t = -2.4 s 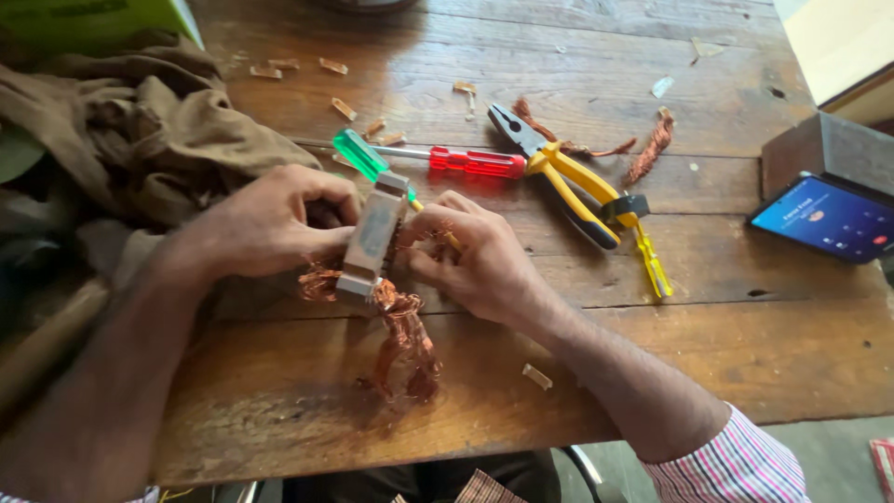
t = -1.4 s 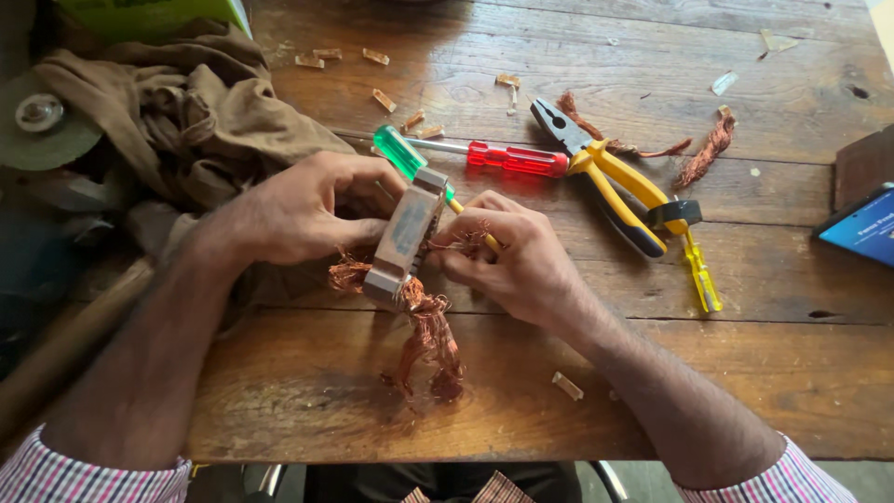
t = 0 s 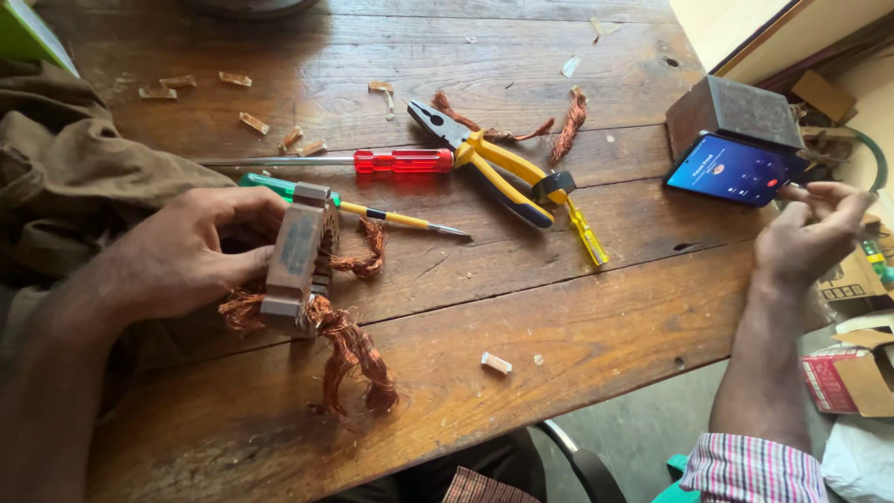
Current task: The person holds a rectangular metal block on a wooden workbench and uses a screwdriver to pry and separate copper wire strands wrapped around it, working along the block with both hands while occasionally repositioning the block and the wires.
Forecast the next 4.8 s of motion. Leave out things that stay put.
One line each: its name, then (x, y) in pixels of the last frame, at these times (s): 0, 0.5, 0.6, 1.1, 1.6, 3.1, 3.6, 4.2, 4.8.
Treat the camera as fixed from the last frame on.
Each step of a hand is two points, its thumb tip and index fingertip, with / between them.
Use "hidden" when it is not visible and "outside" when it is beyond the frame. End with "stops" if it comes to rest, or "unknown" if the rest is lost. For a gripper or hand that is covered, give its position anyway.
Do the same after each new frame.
metal stator block with copper windings: (299, 257) (298, 256) (299, 255) (319, 250) (321, 246) (305, 253) (314, 257) (309, 256) (305, 252)
left hand: (294, 259)/(311, 233) (295, 259)/(313, 230) (295, 258)/(311, 230) (301, 254)/(311, 231) (301, 264)/(305, 247) (308, 275)/(320, 251) (283, 267)/(287, 264) (285, 273)/(265, 267) (298, 270)/(298, 231)
right hand: (822, 207)/(825, 180) (808, 206)/(818, 172) (809, 208)/(823, 176) (708, 198)/(697, 178) (362, 264)/(360, 247) (346, 273)/(348, 250) (352, 276)/(367, 264) (359, 281)/(366, 267) (380, 279)/(360, 248)

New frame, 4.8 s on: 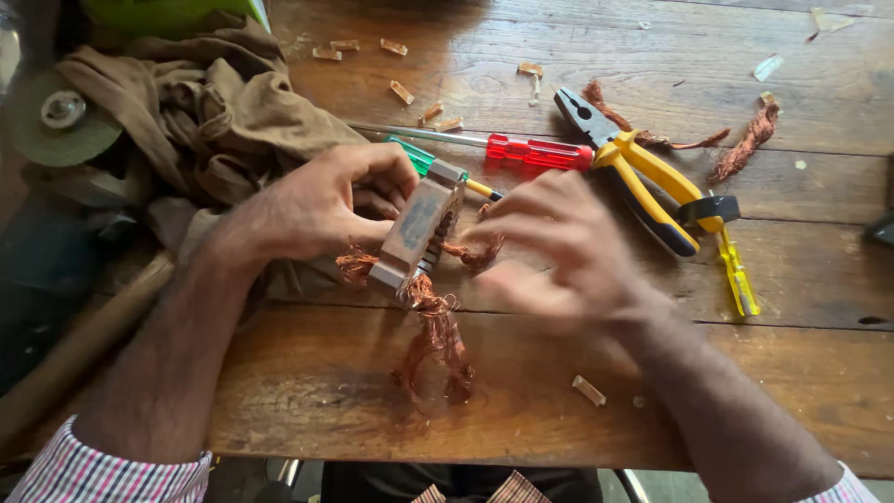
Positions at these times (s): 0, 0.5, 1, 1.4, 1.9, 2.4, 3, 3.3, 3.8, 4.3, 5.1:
metal stator block with copper windings: (419, 225) (431, 225) (429, 226) (427, 226) (426, 229) (432, 234) (403, 238) (401, 236) (402, 235) (414, 232) (420, 229)
green-handled screwdriver: (475, 186) (480, 184) (728, 141) (555, 336) (568, 310) (571, 316) (568, 324) (550, 342) (704, 379) outside outside
left hand: (409, 240)/(417, 203) (415, 251)/(448, 194) (417, 231)/(447, 197) (418, 238)/(449, 196) (419, 239)/(452, 190) (419, 239)/(450, 185) (402, 238)/(433, 199) (397, 237)/(427, 199) (398, 238)/(434, 199) (406, 233)/(438, 192) (409, 232)/(442, 189)
right hand: (485, 269)/(473, 234) (513, 202)/(521, 192) (667, 163)/(650, 165) (481, 284)/(473, 261) (480, 262)/(468, 248) (483, 262)/(477, 256) (489, 272)/(485, 264) (478, 285)/(467, 268) (679, 300)/(642, 234) outside outside

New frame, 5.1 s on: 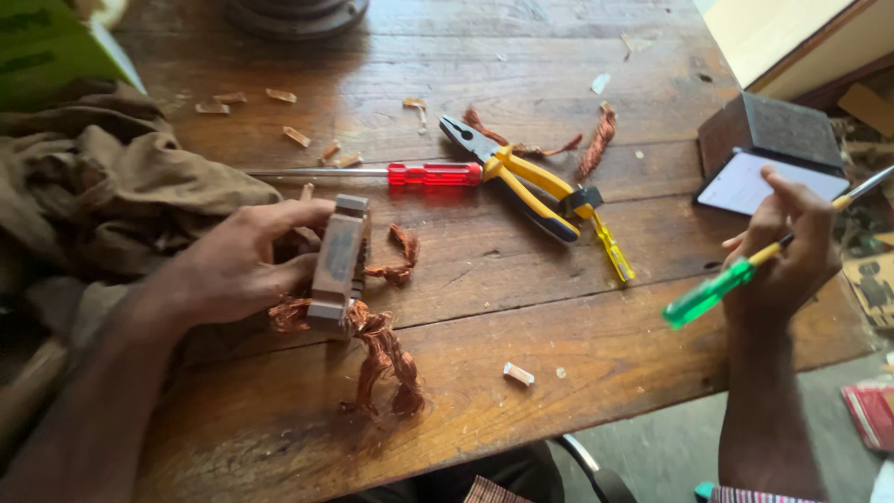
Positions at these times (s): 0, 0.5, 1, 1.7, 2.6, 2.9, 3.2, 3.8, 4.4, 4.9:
metal stator block with copper windings: (339, 263) (362, 255) (353, 268) (345, 269) (346, 268) (350, 267) (350, 269) (346, 270) (355, 255) (360, 261)
green-handled screwdriver: (761, 256) (566, 294) (491, 369) (464, 358) (465, 359) (463, 356) (468, 354) (537, 334) (577, 194) (585, 272)
left hand: (329, 267)/(354, 221) (338, 255)/(370, 209) (343, 269)/(357, 226) (336, 274)/(363, 231) (339, 277)/(358, 221) (340, 276)/(356, 216) (339, 273)/(356, 213) (335, 277)/(356, 220) (341, 267)/(364, 205) (369, 278)/(380, 221)
right hand: (768, 196)/(760, 181) (501, 232)/(476, 177) (421, 327)/(398, 304) (409, 336)/(366, 298) (408, 334)/(365, 300) (402, 332)/(365, 302) (406, 332)/(366, 304) (443, 300)/(425, 293) (558, 182)/(511, 215) (561, 259)/(529, 236)

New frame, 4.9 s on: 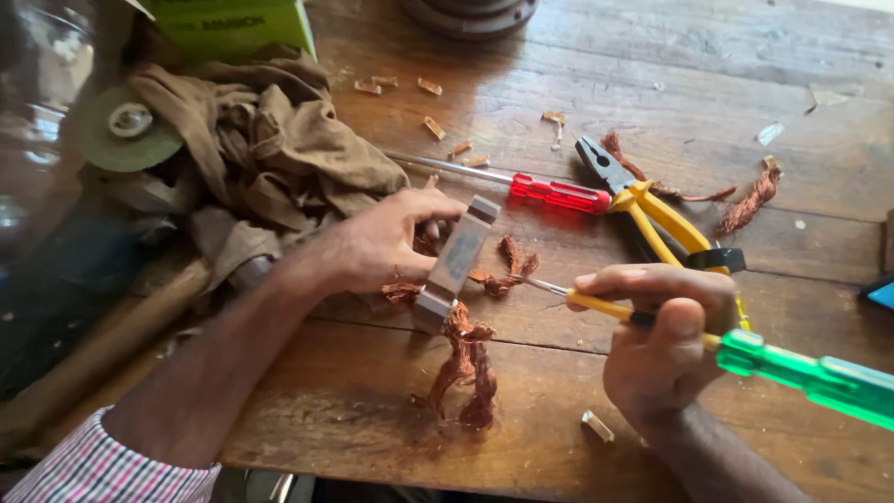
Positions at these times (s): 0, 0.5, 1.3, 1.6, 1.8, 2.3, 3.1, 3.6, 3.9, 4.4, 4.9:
green-handled screwdriver: (712, 342) (569, 369) (592, 345) (601, 331) (602, 335) (593, 339) (592, 358) (614, 365) (633, 371) (586, 366) (577, 377)
left hand: (464, 279)/(486, 226) (439, 275)/(472, 234) (442, 260)/(474, 234) (436, 252)/(462, 222) (423, 263)/(443, 237) (419, 273)/(428, 259) (425, 262)/(426, 256) (437, 268)/(424, 261) (427, 265)/(423, 257) stops
right hand: (689, 321)/(649, 284) (508, 319)/(509, 309) (520, 295)/(522, 297) (527, 287)/(513, 286) (517, 304)/(510, 292) (509, 304)/(514, 290) (521, 309)/(518, 303) (539, 316)/(534, 310) (549, 313)/(535, 297) (519, 319)/(509, 302) (515, 328)/(502, 303)

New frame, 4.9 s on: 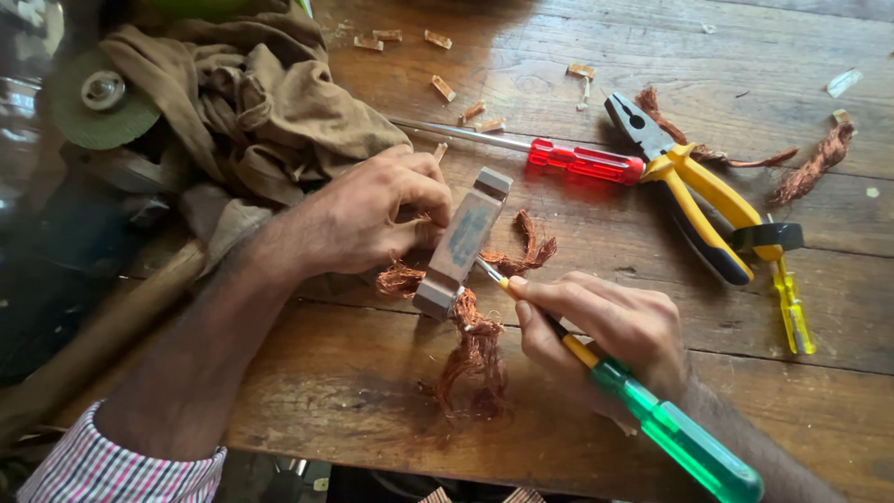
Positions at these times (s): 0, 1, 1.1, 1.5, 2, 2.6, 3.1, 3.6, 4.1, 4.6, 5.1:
green-handled screwdriver: (598, 366) (604, 369) (606, 369) (609, 378) (609, 372) (603, 359) (630, 360) (634, 354) (636, 351) (629, 360) (607, 367)
right hand: (531, 311)/(517, 285) (532, 316)/(519, 290) (532, 316)/(521, 291) (538, 316)/(524, 292) (535, 311)/(522, 289) (534, 307)/(522, 285) (556, 300)/(547, 287) (555, 292)/(555, 289) (556, 288)/(554, 286) (550, 302)/(545, 297) (534, 303)/(532, 297)

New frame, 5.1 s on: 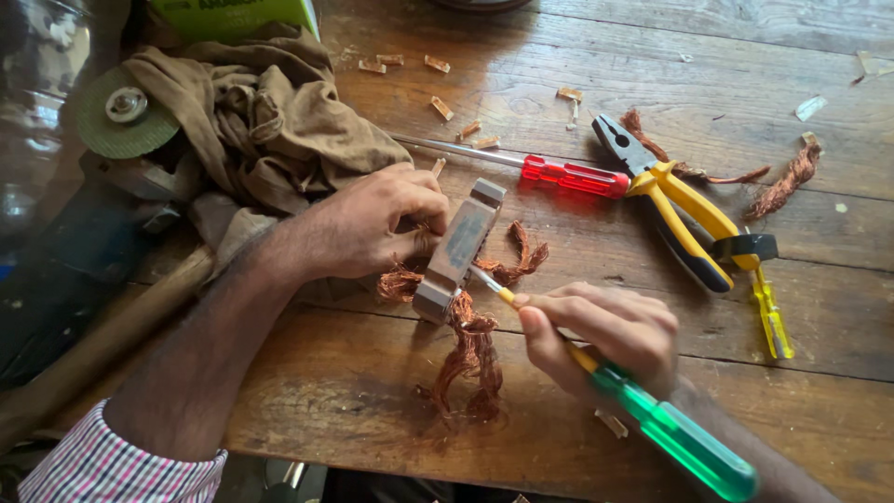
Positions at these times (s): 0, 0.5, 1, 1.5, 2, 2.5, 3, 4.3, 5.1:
green-handled screwdriver: (598, 370) (579, 355) (603, 358) (648, 352) (754, 291) (591, 289) (573, 287) (539, 283) (543, 285)
left hand: (436, 249)/(432, 237) (438, 251)/(431, 240) (442, 255)/(428, 244) (434, 250)/(430, 242) (436, 249)/(435, 234) (456, 271)/(478, 251) (482, 281)/(502, 258) (473, 287)/(491, 256) (442, 276)/(468, 245)
right hand: (528, 310)/(526, 304) (510, 301)/(511, 294) (532, 306)/(532, 303) (576, 285)/(564, 287) (727, 203)/(684, 209) (518, 285)/(538, 245) (510, 273)/(517, 243) (502, 283)/(498, 254) (510, 286)/(492, 258)

